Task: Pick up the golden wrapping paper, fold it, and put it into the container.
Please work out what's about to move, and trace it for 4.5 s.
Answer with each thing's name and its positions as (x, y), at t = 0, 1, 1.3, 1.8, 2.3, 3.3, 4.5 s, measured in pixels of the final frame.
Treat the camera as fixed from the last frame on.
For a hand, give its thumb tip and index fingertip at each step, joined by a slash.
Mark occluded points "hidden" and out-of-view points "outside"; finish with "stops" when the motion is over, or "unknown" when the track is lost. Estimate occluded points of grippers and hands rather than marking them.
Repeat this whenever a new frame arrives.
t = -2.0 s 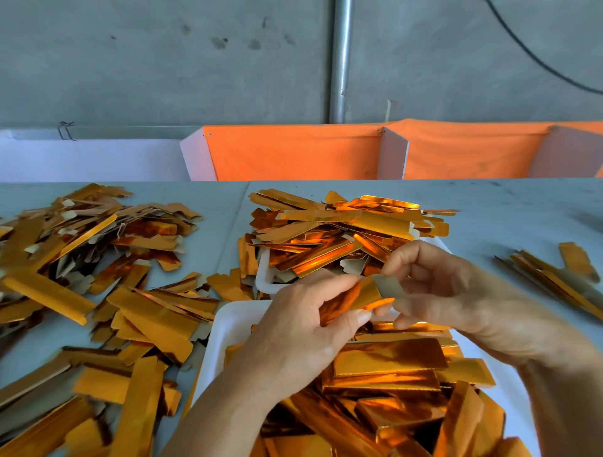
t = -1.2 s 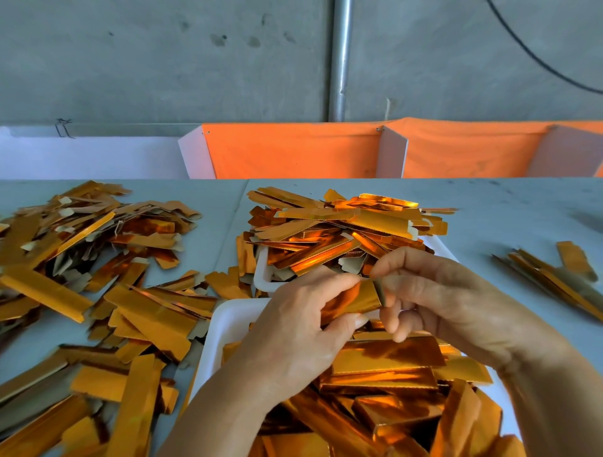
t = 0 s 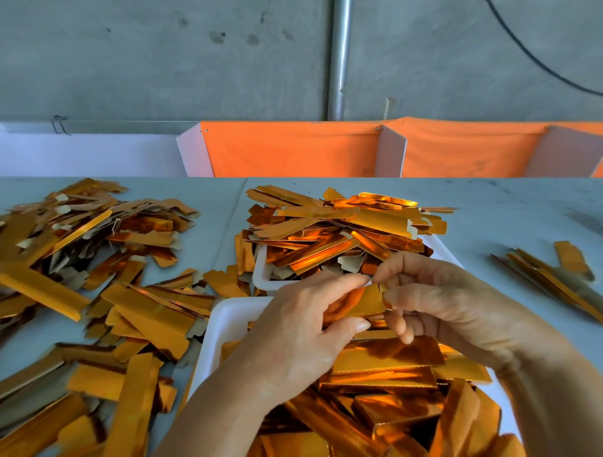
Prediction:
golden paper sleeve: (354, 303) (356, 303) (356, 304) (358, 292) (367, 251) (357, 288) (342, 285)
left hand: (375, 318)/(379, 266) (382, 321)/(380, 286) (385, 321)/(383, 287) (384, 307)/(377, 262) (368, 283)/(370, 240) (392, 304)/(382, 246) (375, 302)/(370, 257)
right hand: (383, 305)/(372, 290) (392, 285)/(370, 281) (395, 287)/(382, 284) (406, 260)/(368, 290) (369, 309)/(369, 275) (397, 271)/(380, 262) (381, 273)/(378, 273)

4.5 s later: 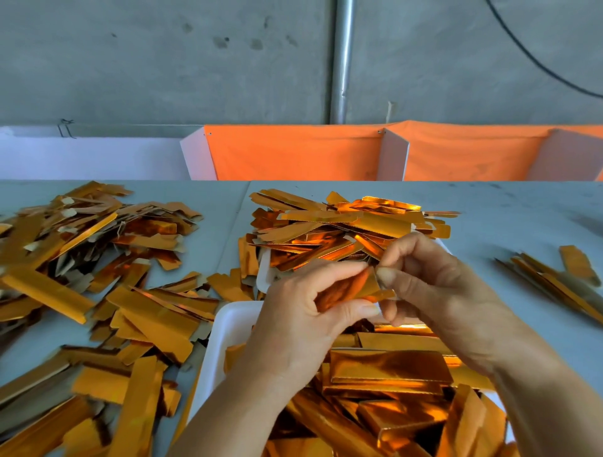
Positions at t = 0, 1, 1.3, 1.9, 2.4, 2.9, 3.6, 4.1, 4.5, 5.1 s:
golden paper sleeve: (349, 290) (345, 292) (345, 292) (349, 298) (349, 299) (344, 298) (348, 301) (339, 304) (339, 304) (349, 320)
left hand: (381, 308)/(376, 262) (380, 311)/(368, 268) (380, 310)/(367, 273) (386, 319)/(373, 281) (383, 317)/(368, 284) (376, 317)/(369, 291) (374, 313)/(372, 294) (381, 317)/(380, 294) (378, 313)/(381, 291) (363, 286)/(344, 280)
right hand: (387, 278)/(384, 279) (389, 284)/(375, 278) (395, 285)/(372, 269) (384, 302)/(375, 286) (387, 297)/(380, 285) (366, 305)/(376, 288) (379, 296)/(370, 286) (396, 292)/(375, 284) (402, 304)/(376, 286) (359, 302)/(364, 300)

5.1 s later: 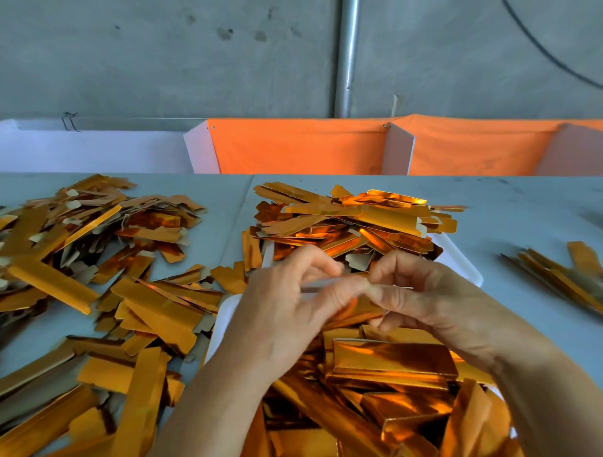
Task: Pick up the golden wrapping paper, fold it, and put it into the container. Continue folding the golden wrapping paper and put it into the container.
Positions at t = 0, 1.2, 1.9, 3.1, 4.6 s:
golden paper sleeve: (354, 311) (397, 366) stops
golden paper sleeve: hidden (337, 249) (371, 267) (387, 281) (392, 263)
left hand: (368, 278)/(348, 272) (318, 253)/(320, 242) (368, 294)/(369, 238) (374, 283)/(391, 260) (389, 285)/(380, 230)
right hand: (363, 294)/(368, 293) (358, 240)/(342, 223) (412, 238)/(382, 232) (430, 250)/(393, 258) (439, 238)/(399, 260)

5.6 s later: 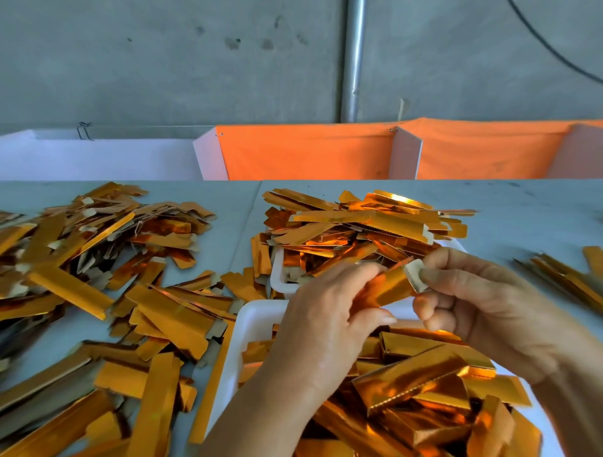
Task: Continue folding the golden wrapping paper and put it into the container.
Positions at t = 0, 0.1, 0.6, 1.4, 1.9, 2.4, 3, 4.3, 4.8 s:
golden paper sleeve: (383, 287) (379, 286) (370, 294) (370, 301) (369, 304) (370, 310) (371, 310) (374, 301) (373, 300)
left hand: (406, 310)/(398, 260) (404, 310)/(393, 257) (394, 308)/(398, 274) (394, 319)/(395, 273) (392, 320)/(393, 277) (393, 326)/(398, 282) (388, 324)/(392, 275) (396, 316)/(396, 271) (396, 315)/(403, 270)
right hand: (422, 286)/(415, 284) (428, 283)/(416, 263) (434, 286)/(398, 272) (413, 307)/(409, 294) (399, 285)/(391, 280) (402, 315)/(393, 296) (389, 304)/(391, 293) (415, 290)/(383, 281) (417, 293)/(385, 298)

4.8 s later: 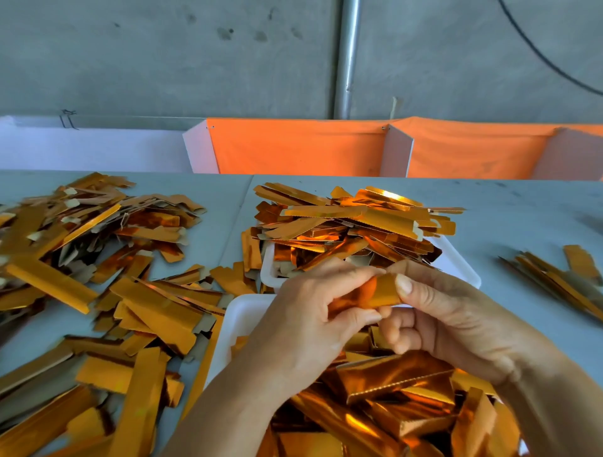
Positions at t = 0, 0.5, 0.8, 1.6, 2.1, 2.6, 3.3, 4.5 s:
golden paper sleeve: (363, 294) (366, 247) (346, 266) (361, 271) (365, 278) (366, 288) (364, 280) (363, 298)
left hand: (385, 309)/(393, 265) (363, 271)/(348, 199) (356, 269)/(360, 217) (384, 291)/(375, 232) (383, 289)/(376, 233) (380, 292)/(381, 238) (380, 293)/(382, 253) (384, 312)/(391, 265)
right hand: (406, 287)/(375, 292) (378, 309)/(390, 289) (353, 306)/(365, 291) (405, 251)/(395, 258) (367, 280)/(373, 279) (380, 286)/(373, 279) (405, 267)/(391, 266) (385, 307)/(388, 296)

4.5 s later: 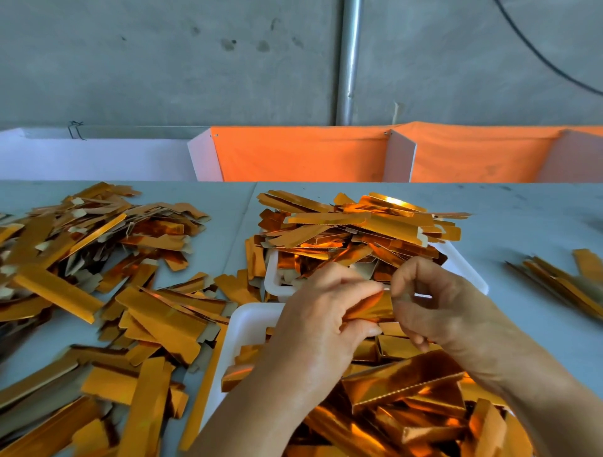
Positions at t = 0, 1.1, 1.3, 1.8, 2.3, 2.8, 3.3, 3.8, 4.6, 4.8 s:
golden paper sleeve: (368, 307) (365, 303) (366, 305) (365, 305) (365, 309) (366, 305) (363, 305) (372, 341) (376, 330) (376, 330)
left hand: (389, 321)/(396, 273) (387, 322)/(391, 268) (388, 324)/(382, 290) (388, 324)/(382, 295) (381, 321)/(387, 301) (394, 321)/(398, 297) (390, 319)/(383, 295) (409, 349)/(401, 326) (375, 294)/(382, 299) (366, 287)/(373, 280)
right hand: (390, 316)/(393, 305) (382, 310)/(383, 293) (395, 307)/(383, 289) (392, 308)/(381, 289) (383, 300)/(383, 289) (416, 298)/(391, 284) (409, 309)/(389, 296) (365, 313)/(373, 320) (404, 272)/(399, 268) (424, 259)/(403, 248)

